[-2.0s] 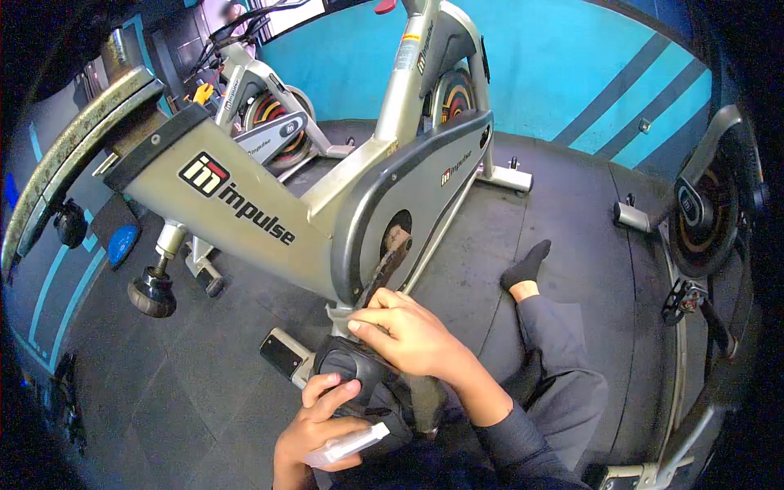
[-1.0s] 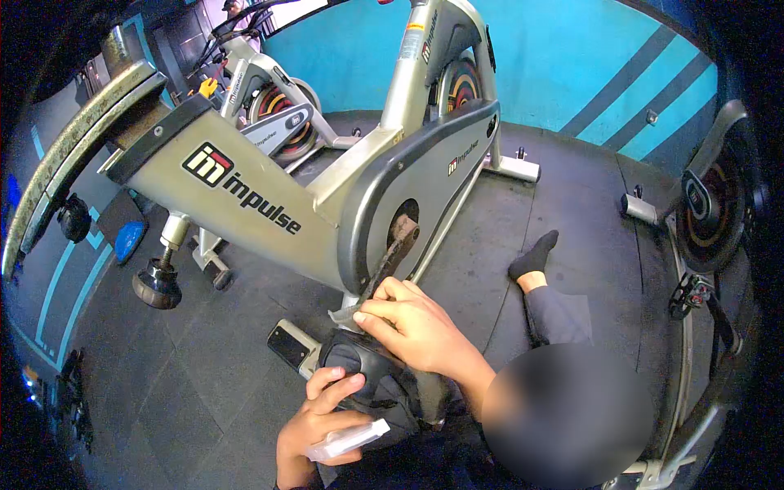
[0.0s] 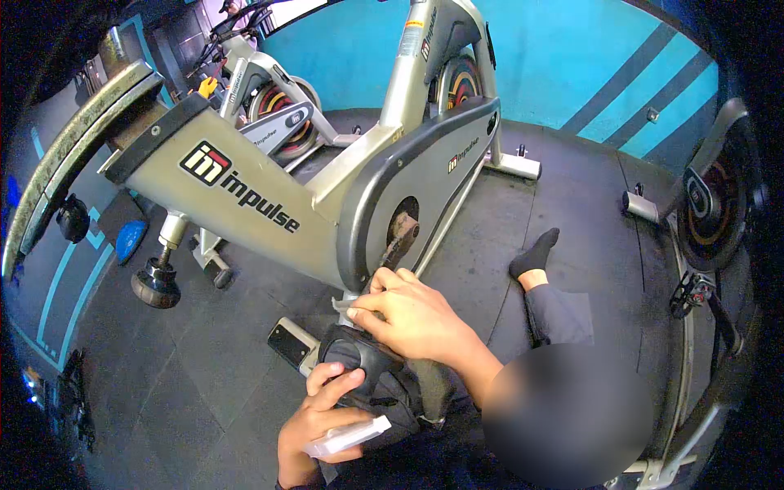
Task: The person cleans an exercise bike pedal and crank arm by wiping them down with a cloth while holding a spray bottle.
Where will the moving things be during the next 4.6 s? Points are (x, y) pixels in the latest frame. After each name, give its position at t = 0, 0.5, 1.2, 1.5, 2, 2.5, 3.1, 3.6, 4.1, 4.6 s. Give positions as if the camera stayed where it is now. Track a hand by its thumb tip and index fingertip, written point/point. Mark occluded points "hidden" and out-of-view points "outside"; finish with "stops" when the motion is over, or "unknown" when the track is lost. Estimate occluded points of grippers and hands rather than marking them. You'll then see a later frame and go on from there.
dark grey-green cloth: (428, 382) (429, 382) (423, 360) (432, 373) (390, 318) (378, 312) (414, 330) (495, 365) (414, 327) (388, 317)
metal bike pedal with black toe cage: (372, 344) (377, 343) (378, 338) (379, 343) (379, 340) (377, 340) (382, 338) (388, 338) (378, 341) (370, 344)
right hand: (355, 314)/(362, 314) (360, 315)/(366, 314) (409, 340)/(417, 340) (366, 319)/(377, 323) (395, 343)/(404, 335) (385, 328)/(394, 327) (414, 352)/(413, 337) (516, 338)/(488, 317) (405, 350)/(393, 324) (381, 343)/(367, 320)

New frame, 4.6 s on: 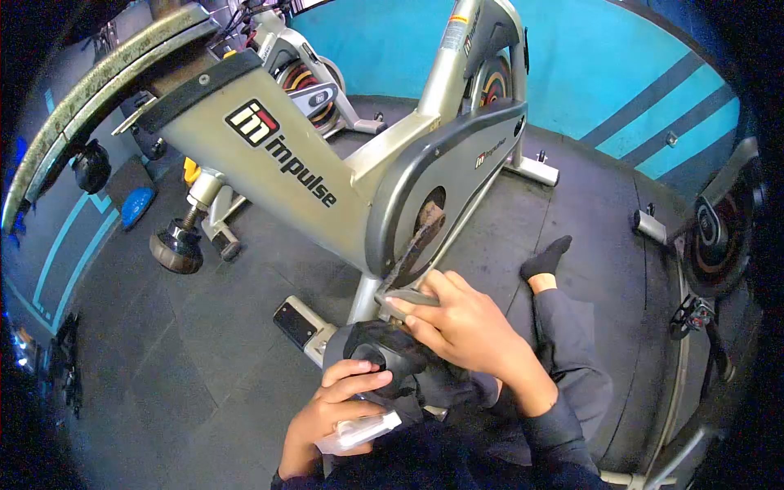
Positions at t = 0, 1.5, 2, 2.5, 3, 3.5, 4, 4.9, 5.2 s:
clear spray bottle with white nozzle: (355, 435) (368, 440) (361, 440) (361, 441) (360, 439) (366, 431) (366, 427) (373, 429) (375, 428)
dark grey-green cloth: (419, 301) (485, 372) (411, 290) (405, 291) (482, 329) (520, 362) (458, 351) (492, 369) (468, 364)
metal bike pedal with black toe cage: (394, 328) (410, 327) (404, 331) (407, 330) (413, 323) (416, 328) (411, 334) (410, 327) (405, 326)
right hand: (410, 327)/(396, 304) (464, 316)/(448, 289) (413, 311)/(399, 298) (414, 299)/(398, 291) (494, 308)/(490, 317) (527, 348)/(526, 338) (453, 356)/(448, 328) (489, 350)/(481, 328) (449, 323)/(450, 310)

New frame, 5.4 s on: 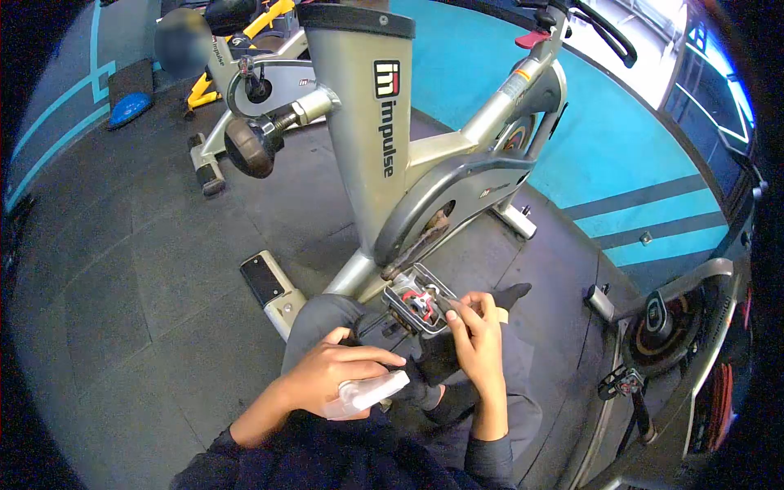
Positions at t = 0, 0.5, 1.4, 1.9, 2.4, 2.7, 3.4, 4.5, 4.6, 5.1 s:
dark grey-green cloth: (443, 348) (461, 328) (460, 297) (448, 329) (445, 326) (471, 283) (452, 322) (467, 321) (469, 318) (459, 336)
right hand: (450, 315)/(453, 307) (444, 274)/(431, 257) (463, 258)/(453, 254) (434, 286)/(426, 283) (430, 285)/(435, 281) (466, 247)/(449, 228) (438, 285)/(420, 269) (476, 280)/(458, 264) (481, 286)/(461, 269) (470, 314)/(450, 302)

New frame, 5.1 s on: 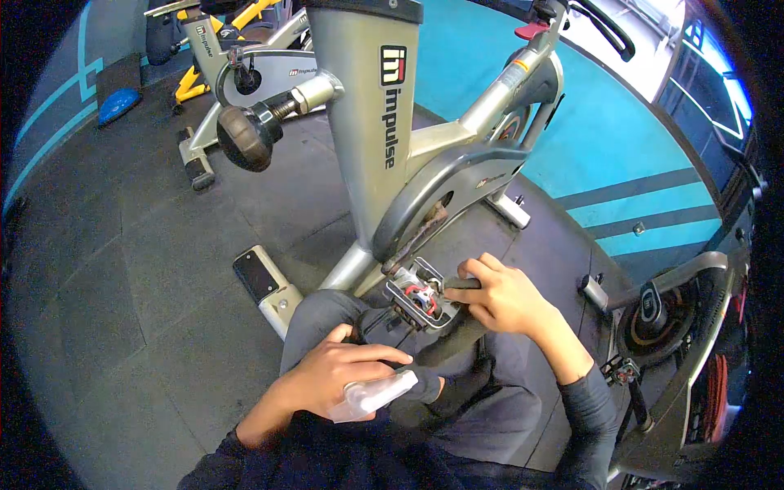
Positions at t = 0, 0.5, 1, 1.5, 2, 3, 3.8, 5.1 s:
dark grey-green cloth: (463, 331) (458, 336) (486, 327) (459, 330) (485, 339) (456, 339) (468, 346) (457, 329)
right hand: (474, 308)/(453, 296) (459, 304)/(447, 299) (492, 294)/(468, 282) (469, 304)/(453, 298) (474, 306)/(449, 301) (463, 307)/(441, 304) (459, 311)/(448, 305) (445, 282)/(417, 266)

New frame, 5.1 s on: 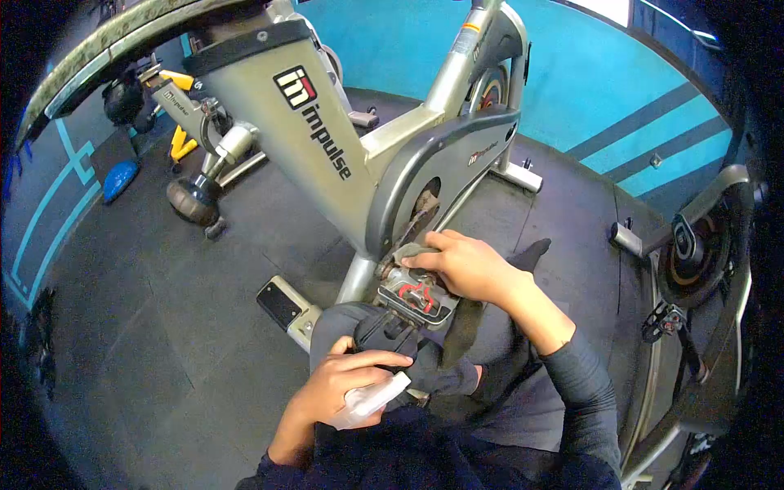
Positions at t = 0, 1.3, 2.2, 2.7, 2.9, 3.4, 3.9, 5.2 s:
dark grey-green cloth: (463, 318) (449, 331) (444, 331) (442, 331) (442, 330) (442, 330) (401, 295) (529, 388)
metal bike pedal with black toe cage: (414, 298) (404, 304) (401, 306) (398, 305) (399, 306) (401, 306) (390, 309) (443, 301)
right hand: (441, 273)/(407, 264) (426, 293)/(397, 271) (425, 292)/(400, 280) (425, 291)/(396, 278) (424, 291)/(394, 281) (415, 286)/(400, 279) (403, 311)/(404, 302) (547, 379)/(553, 369)

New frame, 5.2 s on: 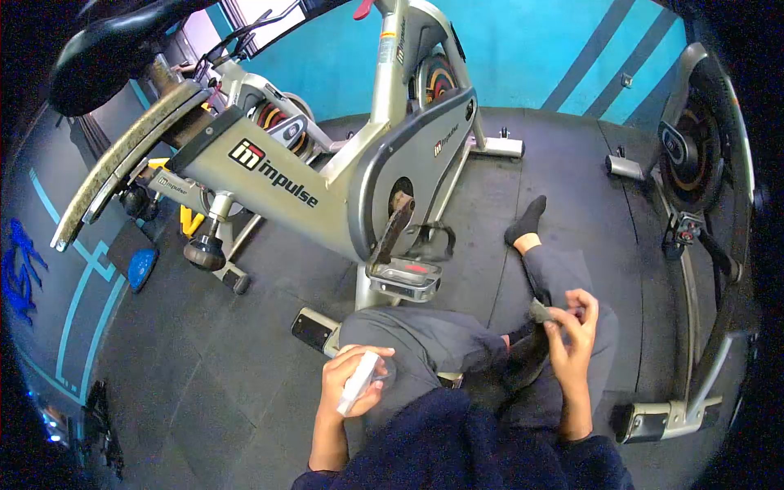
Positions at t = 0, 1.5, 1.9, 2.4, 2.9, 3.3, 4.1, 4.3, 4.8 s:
clear spray bottle with white nozzle: (365, 380) (383, 343) (383, 344) (378, 337) (400, 317) (411, 345) (385, 342) (379, 327) (385, 322)
dark grey-green cloth: (534, 338) (517, 361) (579, 342) (552, 325) (501, 340) (462, 344) (442, 345) (437, 345) (435, 345)
metal bike pedal with black toe cage: (408, 274) (408, 274) (408, 274) (410, 275) (423, 258) (419, 260) (411, 264) stops
left hand: (382, 383)/(380, 368) (396, 342)/(395, 315) (397, 346)/(398, 322) (389, 341)/(392, 318) (413, 317)/(422, 300) (414, 340)/(425, 323) (396, 320)/(387, 290) (385, 299)/(375, 272) (394, 292)/(381, 268)
right hand: (550, 324)/(551, 312) (523, 363)/(529, 348) (624, 352)/(611, 266) (543, 324)/(561, 252) (486, 302)/(496, 284) (454, 298)/(451, 296) (413, 291)/(424, 261) (415, 291)/(422, 261) (414, 292)/(418, 268)

